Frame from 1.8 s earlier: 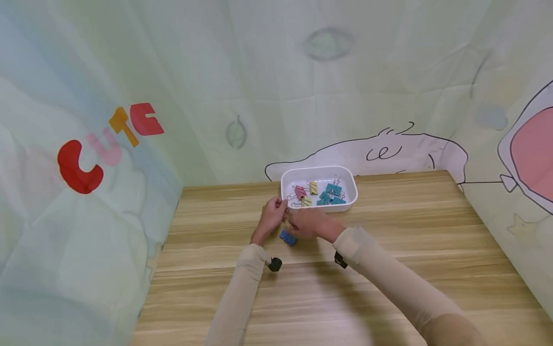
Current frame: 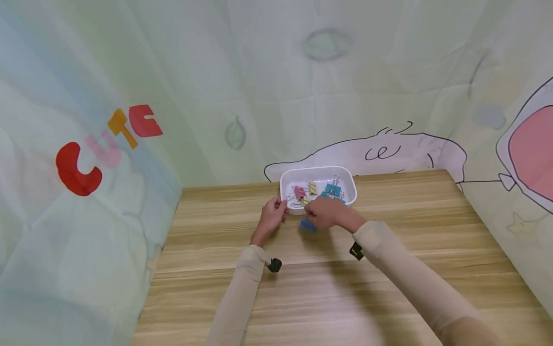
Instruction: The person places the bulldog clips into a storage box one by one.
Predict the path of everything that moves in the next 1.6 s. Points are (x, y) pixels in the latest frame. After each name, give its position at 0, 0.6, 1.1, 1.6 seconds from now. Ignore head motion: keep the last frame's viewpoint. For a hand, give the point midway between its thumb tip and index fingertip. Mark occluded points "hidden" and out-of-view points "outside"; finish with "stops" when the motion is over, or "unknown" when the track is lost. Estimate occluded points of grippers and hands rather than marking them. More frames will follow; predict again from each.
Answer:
blue bulldog clip: (308, 226) (315, 199) stops
right hand: (299, 217) (303, 192) (303, 185) (305, 186)

